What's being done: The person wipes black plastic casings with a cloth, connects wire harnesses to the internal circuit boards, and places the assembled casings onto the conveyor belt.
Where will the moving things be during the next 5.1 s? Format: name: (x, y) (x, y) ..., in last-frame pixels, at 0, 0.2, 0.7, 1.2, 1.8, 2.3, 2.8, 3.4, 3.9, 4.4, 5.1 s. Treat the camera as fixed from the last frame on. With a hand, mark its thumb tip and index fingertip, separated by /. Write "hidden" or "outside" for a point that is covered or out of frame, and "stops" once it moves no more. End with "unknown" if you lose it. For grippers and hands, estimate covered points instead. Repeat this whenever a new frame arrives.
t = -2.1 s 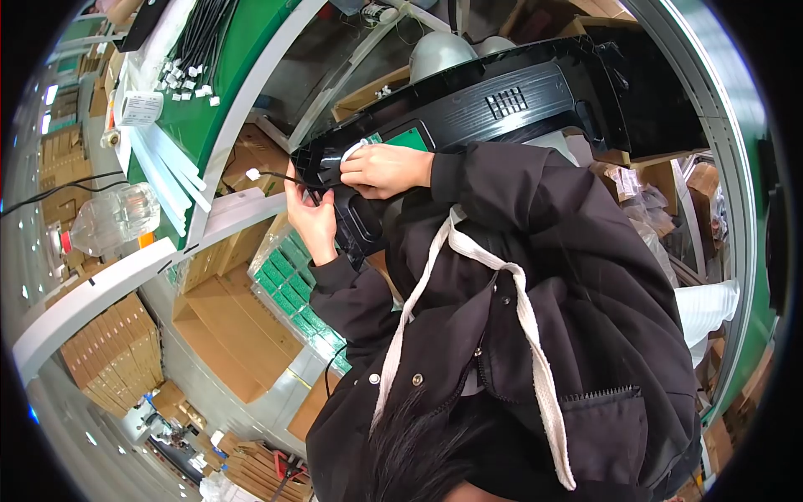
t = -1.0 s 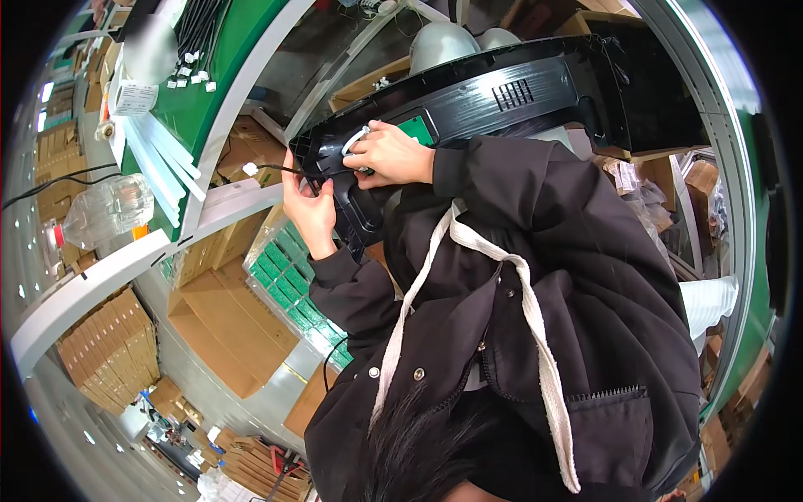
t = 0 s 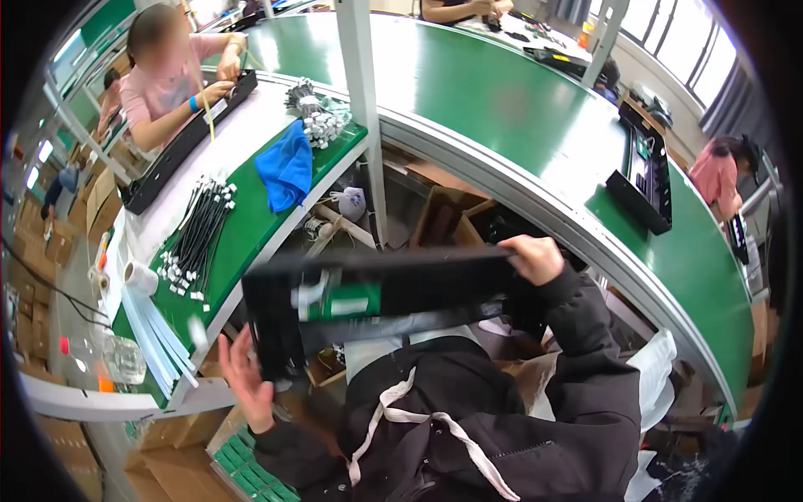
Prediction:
black plastic casing with circuit board: (389, 299) (502, 139) (517, 105) (501, 90) stops
black plastic casing with circuit board: (644, 173) (644, 173) (644, 173) (644, 173) (644, 173) (618, 147) (628, 144) (420, 348) (369, 331) (399, 323) (384, 331)
blue cloth: (286, 167) (286, 167) (283, 155) (282, 136) (631, 201) (651, 194) (665, 189) (571, 297) (450, 262) (355, 353) (484, 256)
left hand: (267, 377)/(223, 333) (258, 314)/(239, 288) (304, 179)/(281, 171) (314, 170)/(295, 146) (439, 353)/(445, 319) (436, 368)/(438, 346) (433, 364)/(436, 346) (199, 352)/(175, 314) (289, 400)/(258, 379) (295, 388)/(277, 368) (296, 395)/(282, 366)
right hand: (508, 256)/(505, 244) (553, 197)/(560, 191) (553, 122)/(558, 122) (392, 125)/(362, 153) (641, 196)/(647, 180) (636, 167)/(639, 170) (651, 186)/(655, 184) (574, 324)/(575, 313) (461, 283)/(438, 271) (351, 394)/(332, 372) (486, 278)/(481, 258)

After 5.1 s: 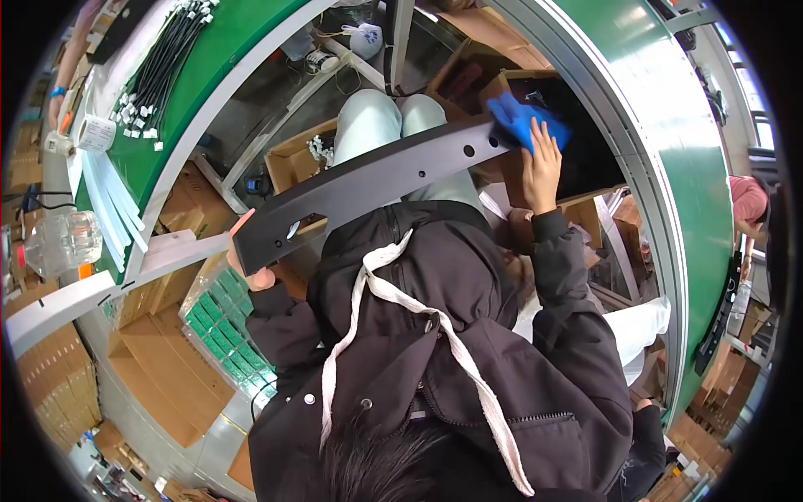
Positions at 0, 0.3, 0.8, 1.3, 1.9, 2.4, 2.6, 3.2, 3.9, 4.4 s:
black plastic casing with circuit board: (383, 178) (392, 180) (406, 157) (412, 171) (379, 188) (352, 196) (344, 199) (335, 205) (370, 195) (379, 191)
blue cloth: (527, 122) (414, 159) (344, 198) (576, 109) outside outside stops
black wire harness with white connectors: hidden hidden hidden hidden hidden hidden (164, 83) (193, 258) (249, 257) (254, 259)
left hand: (258, 255)/(248, 215) (266, 260)/(250, 218) (266, 262)/(255, 235) (244, 230)/(246, 220) (242, 225)/(254, 224) (237, 239)/(237, 236) (223, 244)/(220, 237) (183, 250)/(193, 239) (258, 250)/(234, 237) (264, 251)/(236, 240)
right hand: (520, 148)/(522, 124) (413, 199)/(398, 176) (357, 230)/(333, 221) (599, 102)/(589, 102) outside (190, 25)/(188, 22) (168, 27)/(169, 23) (256, 225)/(245, 212) (283, 254)/(277, 244) (287, 255)/(286, 244)

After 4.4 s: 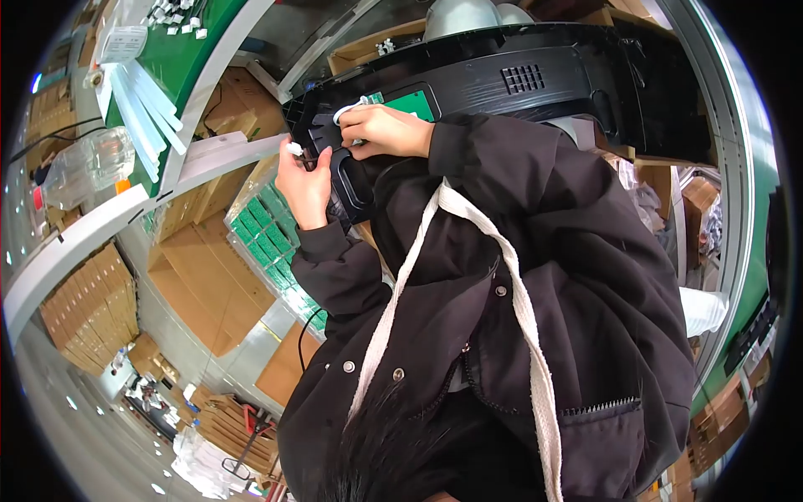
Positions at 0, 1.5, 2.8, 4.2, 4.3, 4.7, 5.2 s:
blue cloth: hidden hidden hidden hidden hidden (344, 62) (401, 74)
left hand: (329, 150)/(295, 137) (338, 161)/(305, 143) (341, 70)/(323, 26) (366, 130)/(358, 104) (360, 114)/(351, 86) (255, 127)/(261, 71) (284, 90)/(297, 82)

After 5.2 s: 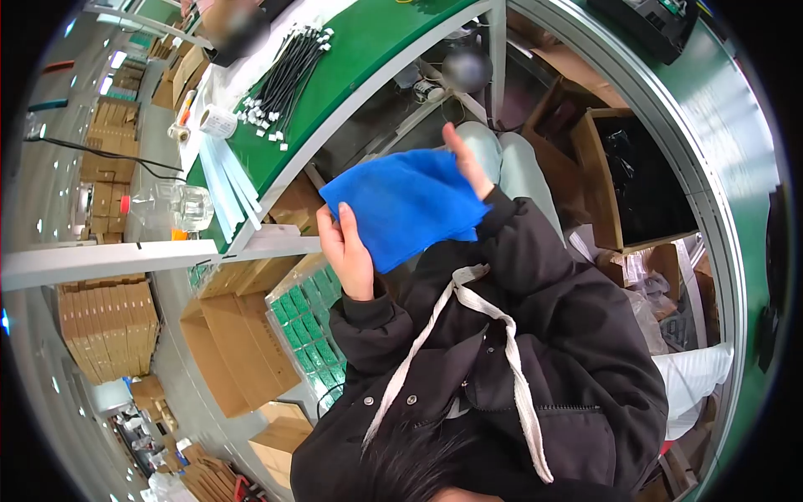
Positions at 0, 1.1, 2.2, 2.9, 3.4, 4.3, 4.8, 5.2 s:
black plastic casing with circuit board: hidden hidden hidden (564, 274) (491, 215) (485, 226) (485, 217) (488, 209)
blue cloth: (404, 205) (643, 207) (754, 352) (733, 243) (637, 218) (537, 196) (416, 235) (457, 217)
left hand: (339, 206)/(347, 202) (414, 209)/(412, 187) (456, 215)/(459, 200) (314, 270)/(340, 224) (356, 258)/(344, 219) (365, 264)/(348, 236) (373, 265)/(352, 240) (378, 266)/(364, 233)
right hand: (438, 132)/(398, 159) (647, 199)/(643, 145) unknown

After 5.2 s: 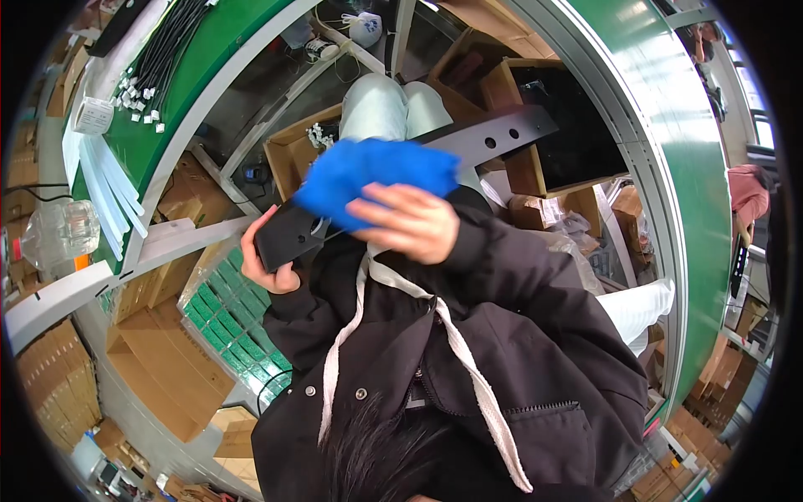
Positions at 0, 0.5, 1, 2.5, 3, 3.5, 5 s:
black plastic casing with circuit board: (408, 166) (400, 152) (369, 156) (360, 165) (375, 156) (374, 157) (391, 154)
blue cloth: (374, 179) (539, 65) outside outside stops
black wire harness with white connectors: hidden hidden hidden (196, 66) (241, 217) (231, 211) (259, 209)
left hand: (285, 252)/(262, 216) (250, 187)/(251, 165) (228, 174)/(213, 174) (159, 121)/(159, 103) (249, 243)/(241, 236) (250, 200)/(232, 176) (259, 217)/(232, 182)
right hand: (393, 233)/(369, 225) (580, 70)/(571, 51) outside (290, 43)/(283, 8) (305, 192)/(296, 182) (287, 203)/(284, 194) (288, 207)/(277, 198)

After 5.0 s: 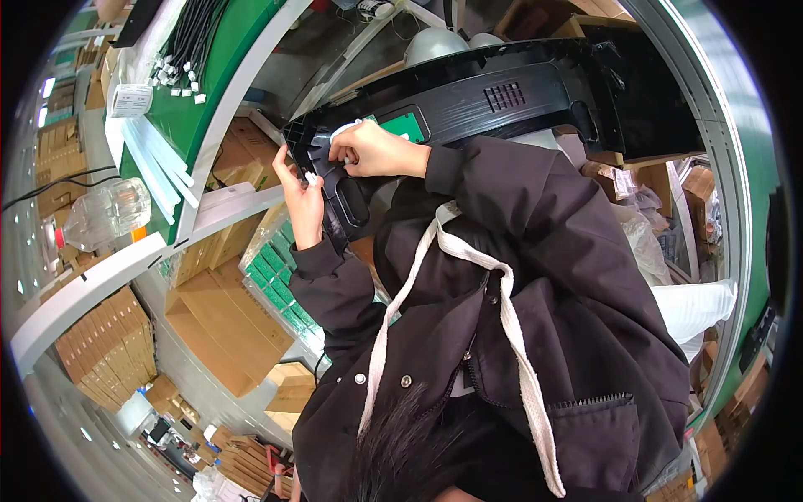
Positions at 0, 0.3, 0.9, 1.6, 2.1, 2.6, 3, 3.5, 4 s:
black plastic casing with circuit board: (462, 110) (460, 111) (460, 113) (463, 111) (464, 110) (464, 111) (462, 110) (470, 106) (524, 83)
left hand: (319, 179)/(288, 144) (321, 181)/(290, 146) (328, 179)/(292, 144) (331, 175)/(293, 143) (332, 176)/(296, 144) (336, 180)/(296, 144) (335, 181)/(298, 143) (331, 173)/(294, 142) (338, 167)/(283, 116)
right hand: (350, 167)/(337, 159) (355, 171)/(341, 163) (356, 168)/(348, 161) (360, 173)/(359, 165) (363, 172)/(360, 163) (359, 168)/(358, 156) (362, 167)/(358, 156) (453, 100)/(439, 77) (657, 96)/(654, 79)

